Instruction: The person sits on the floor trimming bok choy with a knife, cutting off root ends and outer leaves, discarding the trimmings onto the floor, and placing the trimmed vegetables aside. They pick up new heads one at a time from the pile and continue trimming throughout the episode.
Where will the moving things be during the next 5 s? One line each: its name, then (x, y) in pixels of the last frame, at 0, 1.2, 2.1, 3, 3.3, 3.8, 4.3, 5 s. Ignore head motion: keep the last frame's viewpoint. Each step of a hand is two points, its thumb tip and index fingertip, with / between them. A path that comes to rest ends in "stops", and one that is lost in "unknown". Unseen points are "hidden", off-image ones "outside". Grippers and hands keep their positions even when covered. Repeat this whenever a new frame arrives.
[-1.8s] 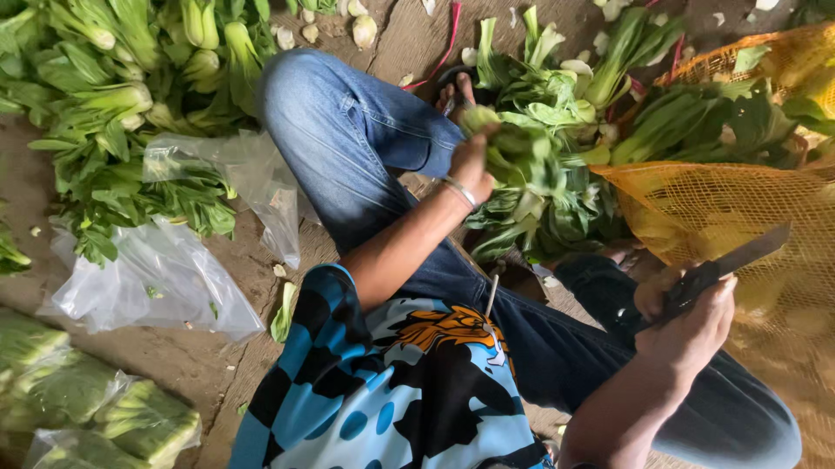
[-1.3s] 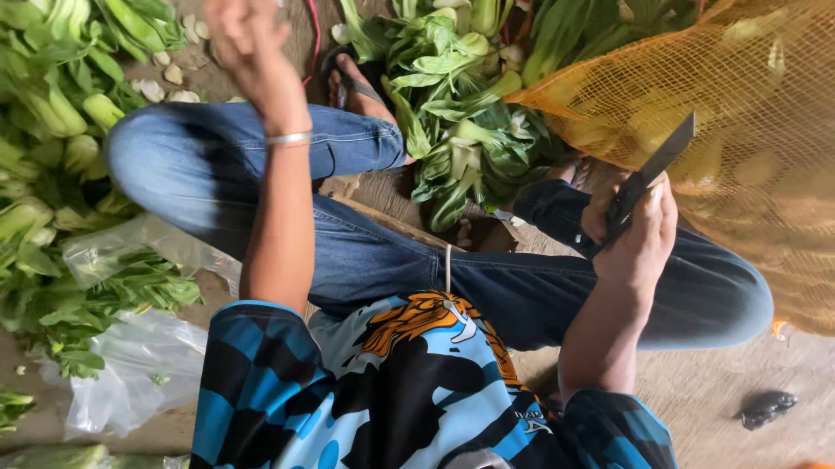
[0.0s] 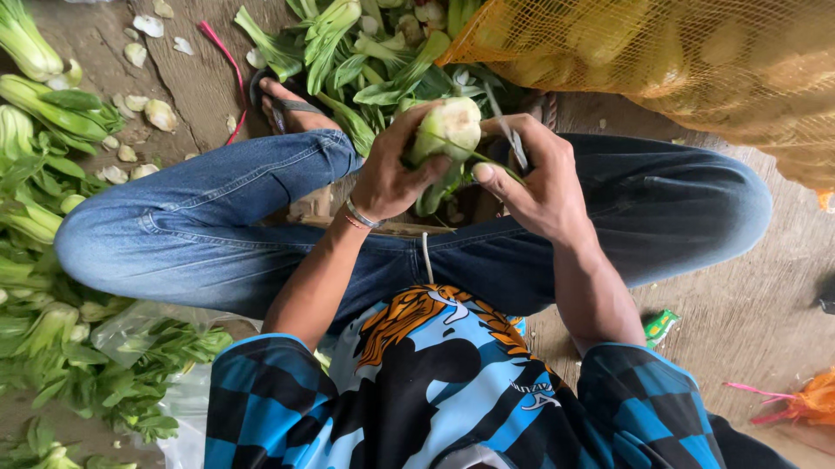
knife with black handle: (511, 141) (435, 211) (437, 198) (443, 154) (449, 134) (578, 139) (528, 146) (672, 26)
bok choy head: (446, 141) (407, 188) (389, 213) (389, 187) (391, 161) (457, 149) (451, 182) (572, 95)
left hand: (448, 164)/(441, 107) (409, 223)/(417, 161) (385, 252)/(400, 187) (371, 222)/(394, 170) (403, 198)/(389, 143) (353, 143)/(344, 137) (447, 239)/(418, 143) (532, 181)/(505, 55)
right hand: (478, 170)/(490, 130) (451, 229)/(468, 198) (454, 209)/(470, 176) (414, 210)/(422, 147) (403, 188)/(436, 126) (502, 211)/(524, 123) (484, 216)/(496, 137) (668, 63)/(651, 7)

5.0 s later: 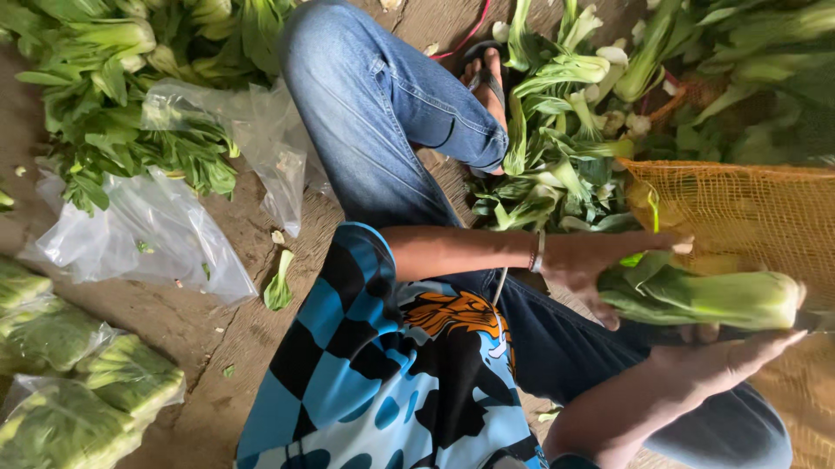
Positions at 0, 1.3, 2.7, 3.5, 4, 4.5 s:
knife with black handle: (809, 322) (805, 329) (727, 280) (653, 298) (679, 312) (630, 309)
bok choy head: (698, 297) (601, 259) hidden hidden hidden hidden
bok choy head: (648, 55) hidden (663, 150) (672, 275) (651, 286) (646, 290)
left hand: (611, 323)/(679, 229) (597, 239)/(612, 232) (654, 140)/(679, 116) (612, 291)/(650, 259) (605, 303)/(631, 276) (594, 305)/(628, 273)
right hand: (794, 343)/(795, 294) (774, 309)/(809, 299) (732, 290)/(730, 286) (641, 314)/(681, 308) (668, 317)/(699, 315) (622, 328)/(656, 317)

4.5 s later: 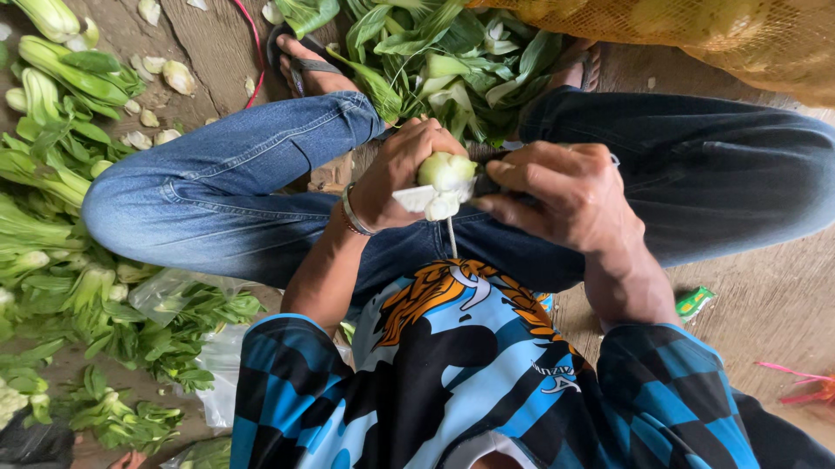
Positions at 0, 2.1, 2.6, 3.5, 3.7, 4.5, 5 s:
knife with black handle: (472, 188) (726, 45) outside (616, 93) (528, 148) (497, 176) (484, 181)
bok choy head: hidden hidden hidden (458, 3) (466, 87) (456, 146) (457, 167)
left hand: (460, 202)/(454, 153) (89, 45)/(98, 28) unknown
right hand: (484, 208)/(499, 174) (636, 71)/(646, 56) (689, 10)/outside (578, 109)/(584, 75) (525, 159)/(558, 124) (498, 196)/(522, 167) (492, 203)/(513, 169)

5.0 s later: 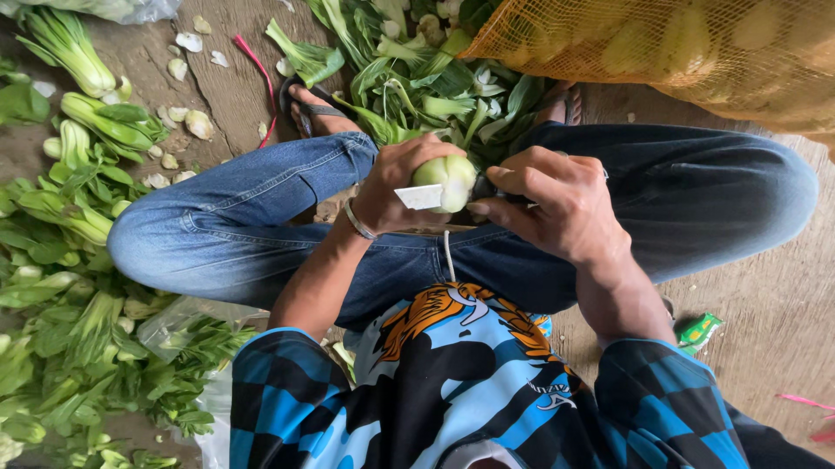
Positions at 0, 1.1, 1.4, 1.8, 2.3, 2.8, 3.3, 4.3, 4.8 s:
knife with black handle: (470, 190) (513, 150) (504, 146) (520, 161) (475, 190) (464, 210) (541, 137) (552, 67) (582, 53)
bok choy head: (444, 180) (455, 172) (437, 144) (452, 169) (441, 168) (440, 192) (441, 209) (466, 57) hidden
left hand: (459, 217)/(455, 155) (469, 197)/(461, 144) (475, 188)/(430, 115) (478, 217)/(458, 142) (470, 195)/(445, 153) (468, 224)/(446, 176) (464, 228)/(456, 193) (465, 68)/(450, 42) (151, 214)/(125, 190)
right hand: (478, 212)/(497, 177) (473, 201)/(486, 152) (466, 186)/(490, 138) (478, 189)/(480, 157) (468, 204)/(481, 173) (460, 227)/(472, 186) (525, 148)/(546, 133) (565, 96)/(566, 60) (586, 89)/(599, 45)

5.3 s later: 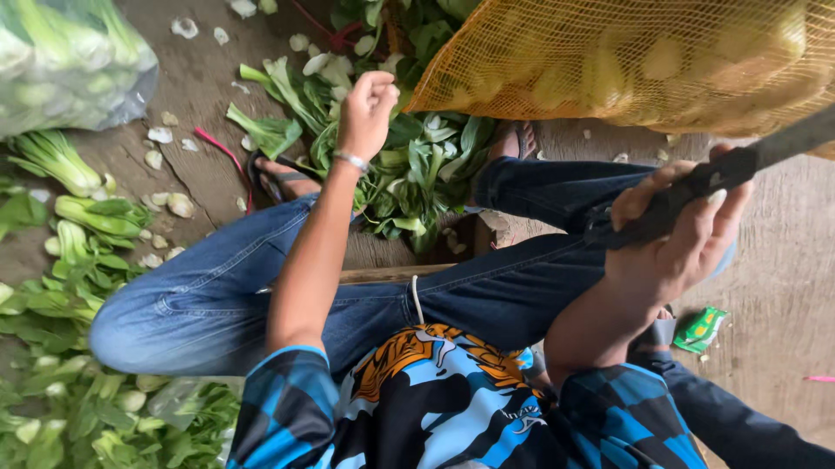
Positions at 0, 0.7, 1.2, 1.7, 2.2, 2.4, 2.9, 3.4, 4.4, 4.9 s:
knife with black handle: (724, 172) (767, 220) (737, 230) (672, 190) (636, 207) (511, 236) (408, 288) (407, 288) (435, 267) (447, 274)
bok choy head: hidden (459, 20) (397, 99) (349, 152) (362, 154) (365, 166) (375, 250) (383, 259) (377, 308) (399, 289)
bok choy head: hidden hidden (385, 83) (332, 111) (340, 137) stops
left hand: (398, 82)/(394, 70) (494, 18)/outside (397, 67)/(374, 69) (315, 121)/(250, 138) (376, 159)/(350, 131) (385, 177)/(351, 143) (404, 278)/(365, 229) (412, 290)/(377, 238) (399, 340)/(375, 279) (401, 325)/(394, 262)
right hand: (714, 197)/(722, 160) (754, 248)/(746, 203) (723, 258)/(721, 219) (663, 217)/(667, 188) (620, 235)/(628, 207) (508, 254)/(520, 232) (423, 302)/(418, 277) (418, 298)/(416, 277) (442, 279)/(442, 254) (426, 294)/(422, 256)

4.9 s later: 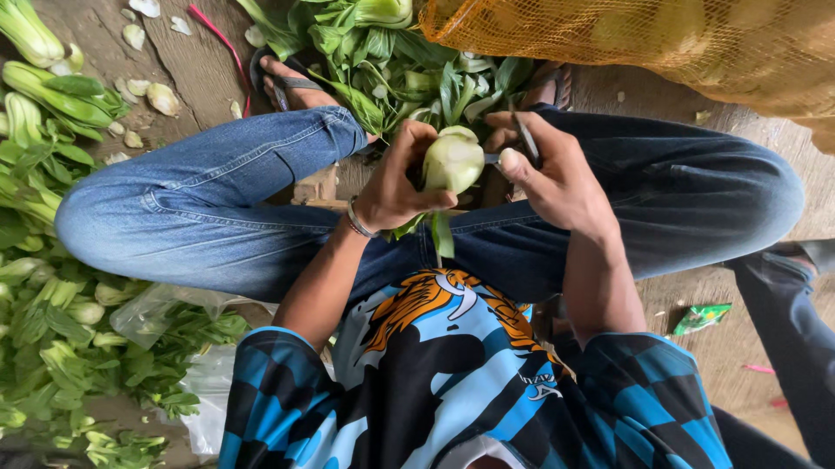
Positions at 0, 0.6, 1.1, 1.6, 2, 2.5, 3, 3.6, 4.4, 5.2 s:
knife with black handle: (527, 141) (514, 141) (504, 154) (505, 135) (560, 113) (462, 176) (464, 175) (466, 189) (466, 221) (491, 179)
bok choy head: (451, 164) (468, 161) (462, 186) (468, 170) (416, 153) (425, 141) (428, 145) (434, 169) (425, 206) (408, 244)
left hand: (451, 204)/(444, 136) (486, 200)/(444, 122) (434, 201)/(435, 176) (453, 193)/(425, 101) (433, 178)/(423, 128) (438, 184)/(418, 114) (437, 186)/(423, 112) (450, 208)/(438, 133) (421, 248)/(445, 206) (397, 270)/(439, 235)
right hand: (501, 160)/(492, 121) (466, 181)/(475, 127) (480, 194)/(484, 166) (480, 173)/(483, 131) (527, 132)/(535, 110) (459, 192)/(469, 142) (462, 192)/(472, 141) (463, 202)/(470, 159) (466, 240)/(470, 183) (489, 192)/(496, 166)

